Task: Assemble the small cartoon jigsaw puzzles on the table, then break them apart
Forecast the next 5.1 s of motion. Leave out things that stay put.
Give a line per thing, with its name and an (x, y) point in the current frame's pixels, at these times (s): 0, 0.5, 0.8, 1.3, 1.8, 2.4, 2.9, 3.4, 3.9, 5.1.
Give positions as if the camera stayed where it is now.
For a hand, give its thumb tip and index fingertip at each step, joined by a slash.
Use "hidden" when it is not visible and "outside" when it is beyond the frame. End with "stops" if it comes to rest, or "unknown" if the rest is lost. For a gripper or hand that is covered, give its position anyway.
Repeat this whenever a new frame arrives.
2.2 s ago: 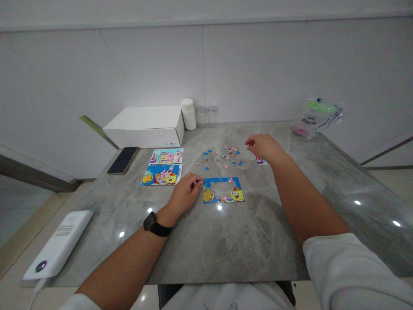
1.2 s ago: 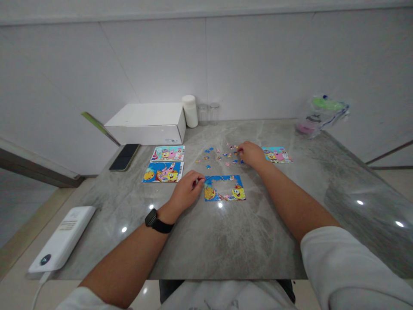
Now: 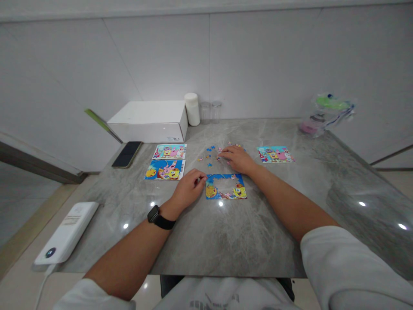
small blue jigsaw piece: (244, 160) (244, 160) (244, 160) (244, 160) (244, 160) (244, 161) (244, 163) (242, 161) (238, 168) (237, 178)
left hand: (205, 179)/(207, 181) (204, 178)/(207, 177) (204, 179)/(206, 176) (205, 180)/(207, 177) (205, 179)/(207, 177) (206, 181)/(208, 178) (207, 181)/(210, 179) (242, 206)/(249, 201) (238, 206)/(244, 199) (241, 212)/(243, 199)
right hand: (229, 162)/(218, 157) (243, 151)/(234, 143) (245, 150)/(237, 144) (270, 131)/(260, 127) (246, 160)/(246, 156) (245, 164)/(245, 160) (244, 167)/(243, 164) (243, 164)/(239, 163) (238, 169)/(236, 169) (238, 180)/(238, 181)

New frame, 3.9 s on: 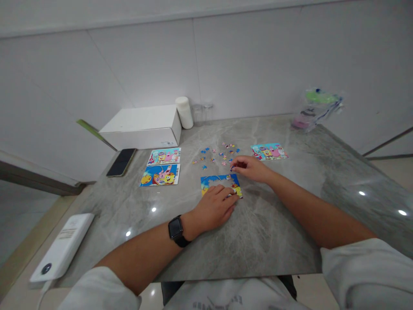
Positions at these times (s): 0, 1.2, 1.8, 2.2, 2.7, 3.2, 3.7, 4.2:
small blue jigsaw piece: (232, 168) (232, 179) (232, 178) (235, 172) (232, 178) (233, 181) stops
left hand: (234, 207)/(240, 199) (237, 212)/(239, 199) (237, 212)/(239, 199) (236, 212)/(239, 199) (236, 212)/(239, 199) (236, 212)/(239, 199) (237, 212)/(239, 201) (207, 192)/(207, 180)
right hand: (232, 169)/(230, 169) (233, 180)/(234, 181) (234, 179)/(234, 180) (236, 176)/(236, 176) (234, 178)/(234, 178) (235, 182)/(232, 181) (242, 175)/(240, 175) (242, 192)/(234, 183)

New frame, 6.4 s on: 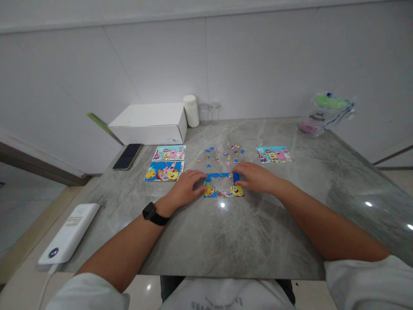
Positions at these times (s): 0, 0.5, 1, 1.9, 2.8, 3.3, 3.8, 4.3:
small pink patterned jigsaw piece: (238, 146) (238, 146) (238, 146) (238, 146) (238, 146) (240, 143) (238, 143) (225, 155)
left hand: (207, 188)/(208, 179) (209, 193)/(210, 179) (210, 190)/(211, 178) (198, 176)/(200, 170) (198, 176)/(201, 170) (196, 174)/(199, 169) (198, 168)/(201, 163) (225, 157)/(220, 158)
right hand: (237, 183)/(232, 176) (238, 191)/(231, 179) (235, 189)/(229, 178) (241, 163)/(238, 161) (252, 157)/(249, 152) (241, 144)/(240, 143) (238, 145)/(237, 144) (226, 158)/(227, 155)

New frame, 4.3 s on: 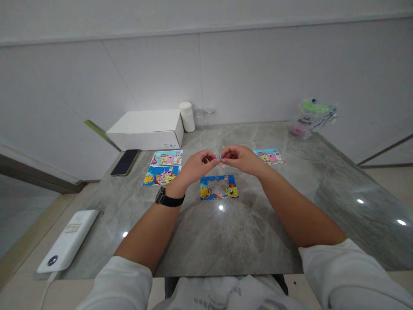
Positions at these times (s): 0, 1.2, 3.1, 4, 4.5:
small pink patterned jigsaw piece: (220, 159) (218, 164) (225, 181) stops
left hand: (219, 161)/(216, 162) (218, 168)/(217, 173) (222, 205)/(228, 203) unknown
right hand: (221, 162)/(222, 159) (221, 161)/(219, 165) (230, 184)/(227, 185) (229, 184)/(226, 183) (229, 180)/(227, 180)

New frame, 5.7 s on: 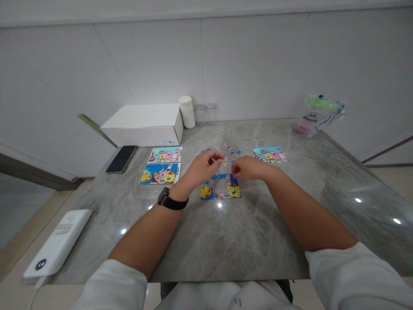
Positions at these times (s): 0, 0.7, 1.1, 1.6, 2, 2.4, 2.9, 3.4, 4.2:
small dark and white jigsaw piece: (229, 148) (229, 148) (229, 148) (229, 148) (229, 148) (232, 158) (227, 170) (225, 176) (223, 180)
left hand: (219, 162)/(221, 161) (187, 139)/(187, 135) (191, 146)/(192, 143) (195, 150)/(196, 147) (198, 151)/(200, 148) (215, 164)/(217, 161) (214, 175)/(216, 169) (218, 178)/(224, 173) (222, 184)/(222, 179)
right hand: (236, 177)/(235, 177) (247, 158)/(246, 160) (245, 155)/(245, 156) (232, 148)/(233, 146) (231, 149)/(229, 148) (231, 160)/(231, 158) (226, 172)/(227, 170) (224, 178)/(223, 170) (223, 179)/(221, 169)

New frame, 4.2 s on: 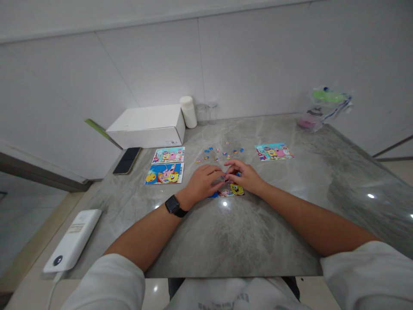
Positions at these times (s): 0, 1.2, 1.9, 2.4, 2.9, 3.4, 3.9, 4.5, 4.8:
left hand: (224, 182)/(225, 177) (225, 184)/(226, 178) (229, 194)/(232, 186) (229, 193)/(232, 183) (225, 185)/(227, 179) (203, 162)/(204, 157) (191, 163)/(193, 151) (197, 166)/(198, 160) (200, 166)/(203, 162)
right hand: (226, 177)/(224, 167) (234, 180)/(232, 179) (233, 181)/(231, 180) (233, 180)/(231, 181) (233, 180)/(231, 181) (236, 172)/(233, 173) (241, 164)/(235, 163) stops

